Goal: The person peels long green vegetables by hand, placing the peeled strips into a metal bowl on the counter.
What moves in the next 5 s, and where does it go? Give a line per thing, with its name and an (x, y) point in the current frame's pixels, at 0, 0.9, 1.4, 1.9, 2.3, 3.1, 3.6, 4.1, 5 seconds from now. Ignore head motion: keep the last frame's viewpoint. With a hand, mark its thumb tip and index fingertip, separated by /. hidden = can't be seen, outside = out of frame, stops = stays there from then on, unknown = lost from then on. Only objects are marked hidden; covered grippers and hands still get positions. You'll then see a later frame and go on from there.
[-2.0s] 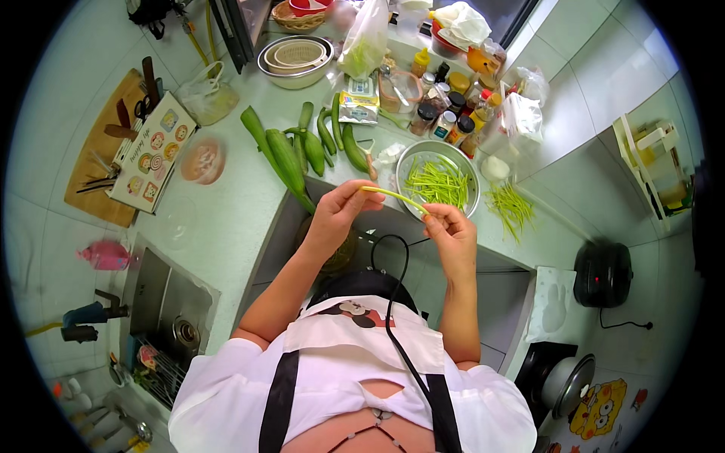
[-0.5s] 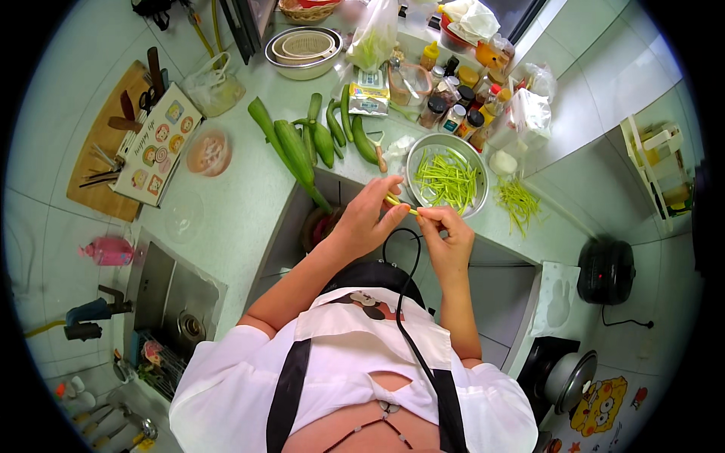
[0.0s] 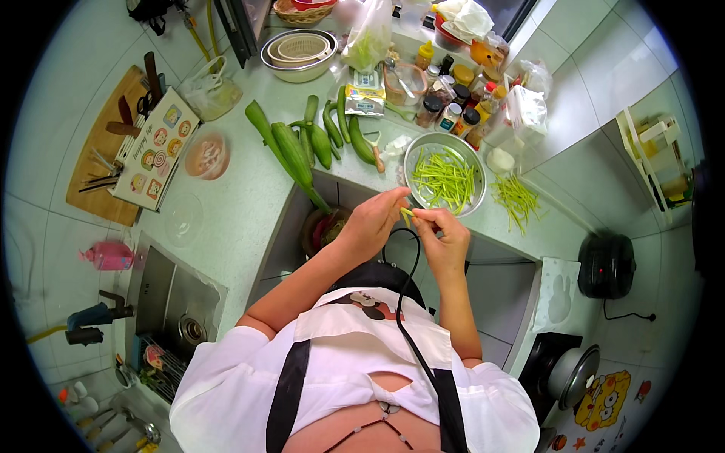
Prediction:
thin green vegetable stalk: (407, 212) (409, 206) (406, 220) (400, 205) (362, 219) hidden hidden hidden hidden
long green vegetable stalk: hidden hidden hidden hidden hidden hidden hidden (506, 204) (482, 182)
left hand: (400, 208)/(405, 188) (400, 216)/(410, 190) (395, 215)/(400, 208) (379, 198)/(386, 192) (351, 216)/(352, 211) (370, 228)/(374, 221) (425, 198)/(428, 193) (453, 195)/(457, 188) (458, 163)/(456, 142)
right hand: (416, 218)/(418, 213) (429, 215)/(426, 211) (416, 218)/(413, 215) (434, 210)/(429, 210) (419, 212)/(413, 207) (456, 243)/(453, 236) (498, 220)/(500, 216) (506, 207)/(508, 204) (500, 198)/(499, 194)

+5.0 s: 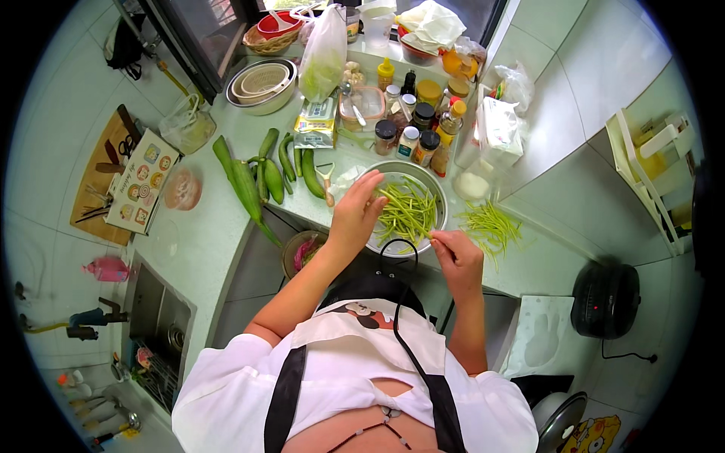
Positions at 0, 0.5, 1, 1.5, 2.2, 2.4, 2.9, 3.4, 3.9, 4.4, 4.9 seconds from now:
long green vegetable stalk: (412, 222) (394, 220) (386, 224) (388, 222) (388, 228) (390, 228) (395, 221) (400, 229) (403, 228) (399, 226) (403, 222)
left hand: (384, 201)/(381, 177) (386, 218)/(383, 179) (376, 217)/(378, 177) (373, 214)/(385, 197) (384, 220)/(377, 193) (384, 219)/(379, 200) (390, 215)/(387, 207) (395, 222)/(381, 172) (393, 223)/(393, 189) (385, 214)/(390, 206) (380, 211)/(383, 198)
right hand: (436, 241)/(436, 235) (416, 240)/(417, 235) (421, 243)/(421, 237) (417, 246)/(418, 240) (414, 246)/(415, 239) (417, 244)/(418, 238) (421, 241)/(423, 237) (420, 240)/(421, 236) (421, 243)/(424, 239) (418, 245)/(421, 241) (426, 241)/(428, 232)

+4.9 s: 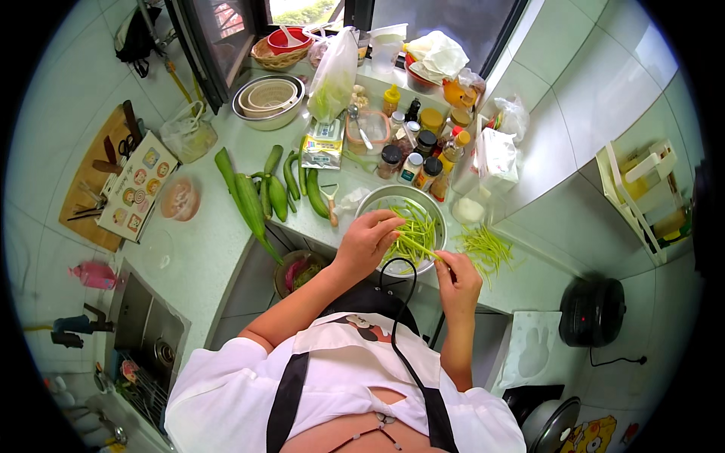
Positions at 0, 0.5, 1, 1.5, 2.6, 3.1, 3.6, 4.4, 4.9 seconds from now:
long green vegetable stalk: (417, 245) (408, 243) (414, 258) (420, 258) (448, 246) (430, 255) (426, 257) (409, 251) (408, 256)
left hand: (397, 234)/(399, 221) (399, 241)/(400, 213) (408, 250)/(413, 231) (410, 251)/(414, 241) (300, 269)/(300, 263) (380, 272)/(384, 258) (392, 260)/(391, 255) (394, 225)/(405, 227) (409, 243)/(405, 234)
right hand: (437, 262)/(440, 254) (421, 268)/(425, 260) (428, 268)/(430, 263) (431, 265)/(433, 260) (457, 245)/(454, 235) (435, 257)/(431, 250) (450, 259)/(450, 256) (420, 276)/(420, 274) (426, 274)/(427, 272)

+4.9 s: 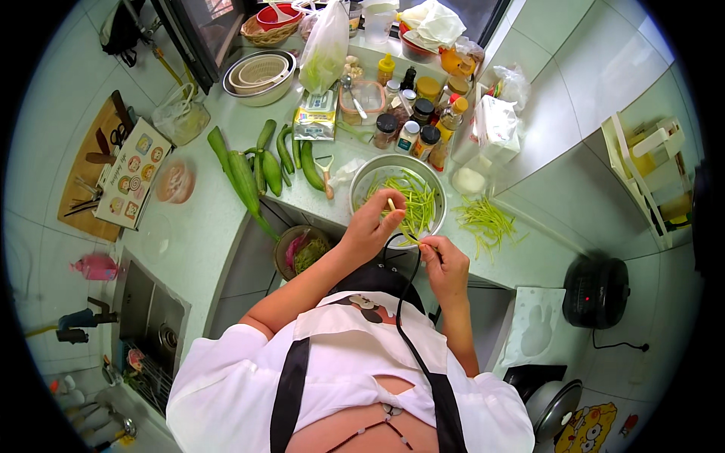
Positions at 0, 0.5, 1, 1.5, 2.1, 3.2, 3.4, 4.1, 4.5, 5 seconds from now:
long green vegetable stalk: (403, 226) (398, 231) (372, 224) (341, 224) (321, 211) hidden hidden hidden hidden hidden
short green stalk piece: hidden hidden hidden hidden hidden hidden hidden (491, 248) (464, 227) (441, 244)
left hand: (403, 213)/(399, 203) (395, 213)/(389, 215) (357, 215)/(355, 217) (327, 224)/(321, 228) (290, 258)/(280, 258) (371, 235)/(366, 228) (400, 238)/(395, 232) (440, 243)/(434, 239) (456, 237)/(456, 223) (434, 240)/(437, 247)
right hand: (422, 246)/(424, 243) (414, 247)/(416, 244) (391, 243)/(394, 242) (361, 239)/(364, 242) (341, 228)/(343, 231) (427, 232)/(430, 224) (457, 250)/(451, 250) (485, 253)/(488, 253) (474, 233)/(476, 230) (451, 242)/(446, 245)

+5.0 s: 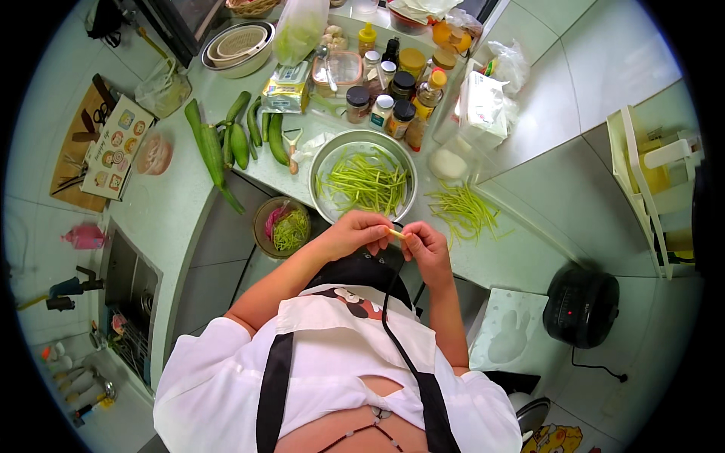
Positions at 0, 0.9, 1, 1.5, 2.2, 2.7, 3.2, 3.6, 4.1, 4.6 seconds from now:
short green stalk piece: (395, 233) (271, 223) hidden hidden hidden hidden hidden hidden hidden hidden
small green stalk scrap: hidden hidden hidden hidden (445, 229) (432, 232) (438, 213) (358, 209) (267, 212) (260, 221)
left hand: (387, 228)/(391, 237) (269, 218)/(273, 227) (267, 215)/(271, 224) (302, 207)/(308, 207) (328, 197)/(334, 196) (347, 200)/(353, 200) (363, 199)/(373, 199) (284, 216)/(292, 212) (223, 239)/(229, 234) (224, 231)/(231, 226)
right hand: (407, 233)/(402, 235) (445, 240)/(442, 233) (451, 243)/(450, 238) (448, 241)/(459, 240) (451, 235)/(454, 232) (442, 239)/(444, 233) (442, 222)/(446, 218) (361, 217)/(362, 211) (273, 212)/(273, 206) (269, 210)/(265, 202)

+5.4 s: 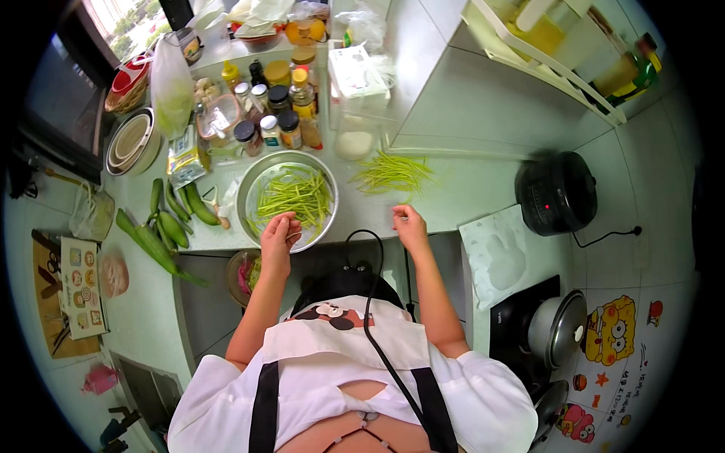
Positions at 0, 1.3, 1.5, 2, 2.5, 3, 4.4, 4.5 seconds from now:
slender green vegetable stalk: hidden (408, 169) (403, 170) (410, 160) (351, 186) (353, 204) (319, 225) (319, 225)
left hand: (284, 217)/(291, 215) (324, 222)/(331, 218) (316, 222)/(322, 219) (291, 222)/(298, 218) (294, 216)/(286, 198) (316, 218)/(320, 209) (294, 211)/(296, 202) (295, 212)/(299, 203)
right hand: (395, 216)/(394, 209) (413, 176)/(416, 171) (403, 178)/(408, 174) (428, 166)/(432, 168) (389, 194)/(393, 192) (387, 203)/(389, 195) (349, 229)/(349, 224) (349, 230)/(350, 225)

